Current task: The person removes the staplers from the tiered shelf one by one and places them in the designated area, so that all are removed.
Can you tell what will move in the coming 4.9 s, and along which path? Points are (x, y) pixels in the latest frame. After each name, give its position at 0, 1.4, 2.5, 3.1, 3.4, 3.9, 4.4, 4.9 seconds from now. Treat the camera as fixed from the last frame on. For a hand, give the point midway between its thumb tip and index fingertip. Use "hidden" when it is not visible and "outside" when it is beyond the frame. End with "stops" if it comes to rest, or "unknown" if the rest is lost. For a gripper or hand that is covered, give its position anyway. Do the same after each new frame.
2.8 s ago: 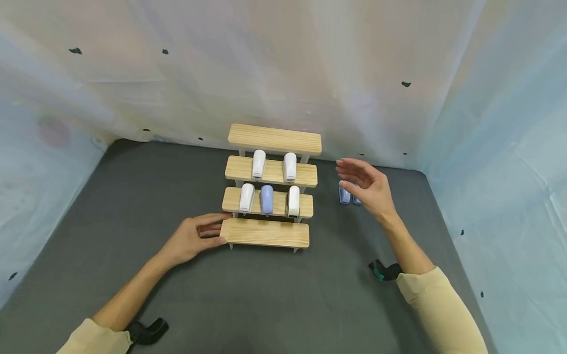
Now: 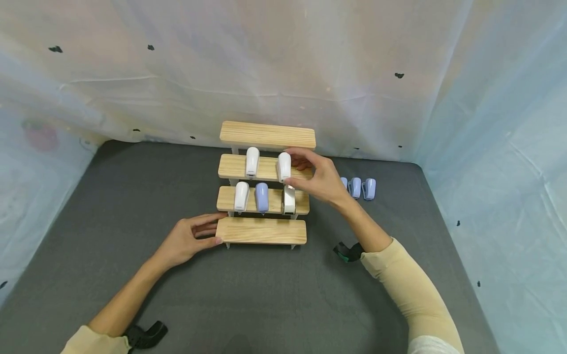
white mini stapler: (284, 166) (331, 183) (344, 205) (346, 208) (346, 208) (345, 209) (339, 214) (339, 214)
right hand: (281, 166) (330, 183) (345, 205) (347, 208) (348, 209) (348, 208) (356, 203) (356, 195)

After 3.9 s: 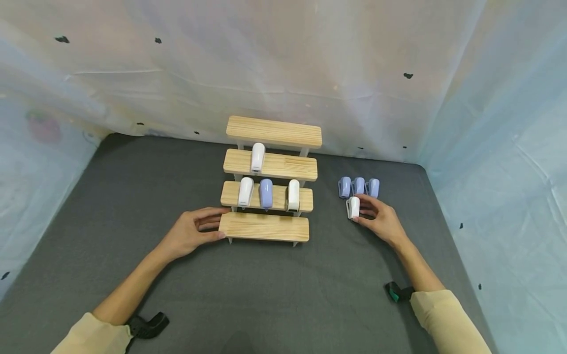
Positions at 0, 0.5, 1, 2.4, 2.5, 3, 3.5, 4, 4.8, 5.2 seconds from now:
right hand: (351, 207) (360, 203) (361, 194) (314, 173) (310, 171) (292, 165) (275, 160) (264, 158) (254, 157) (251, 158)

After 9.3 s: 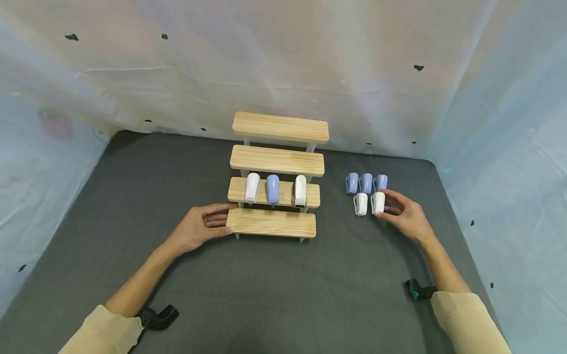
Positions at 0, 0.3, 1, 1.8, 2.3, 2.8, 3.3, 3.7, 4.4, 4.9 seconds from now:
right hand: (375, 202) (373, 205) (374, 204) (381, 189) (365, 188) (340, 185) (320, 188) (308, 192) (297, 191) (296, 191)

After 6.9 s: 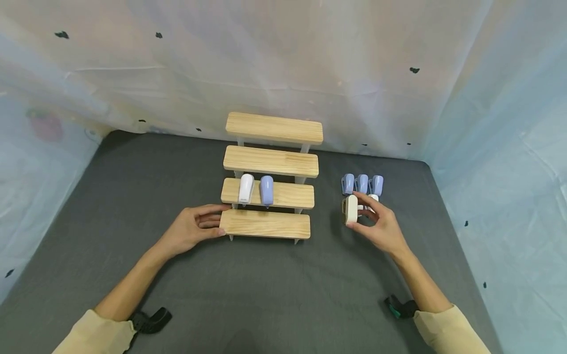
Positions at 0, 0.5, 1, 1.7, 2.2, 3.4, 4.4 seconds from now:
cream mini stapler: (351, 210) (355, 222) (356, 227) stops
right hand: (348, 210) (352, 223) (352, 227) (353, 227) (362, 215) (329, 193) (282, 192)

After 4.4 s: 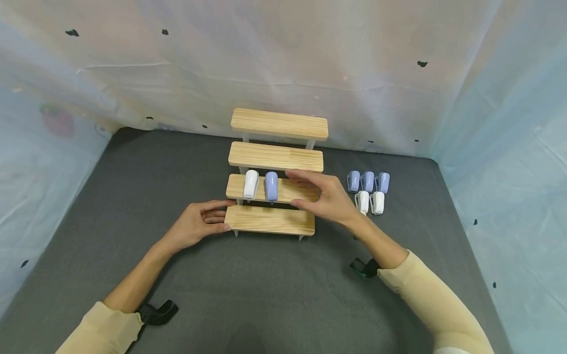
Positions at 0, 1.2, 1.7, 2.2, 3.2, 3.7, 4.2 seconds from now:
lavender-blue mini stapler: (271, 186) (272, 186) (277, 188) (289, 190) (321, 197) (337, 202) (357, 207)
right hand: (286, 189) (265, 187) (272, 187) (284, 189) (318, 197) (335, 202) (355, 210)

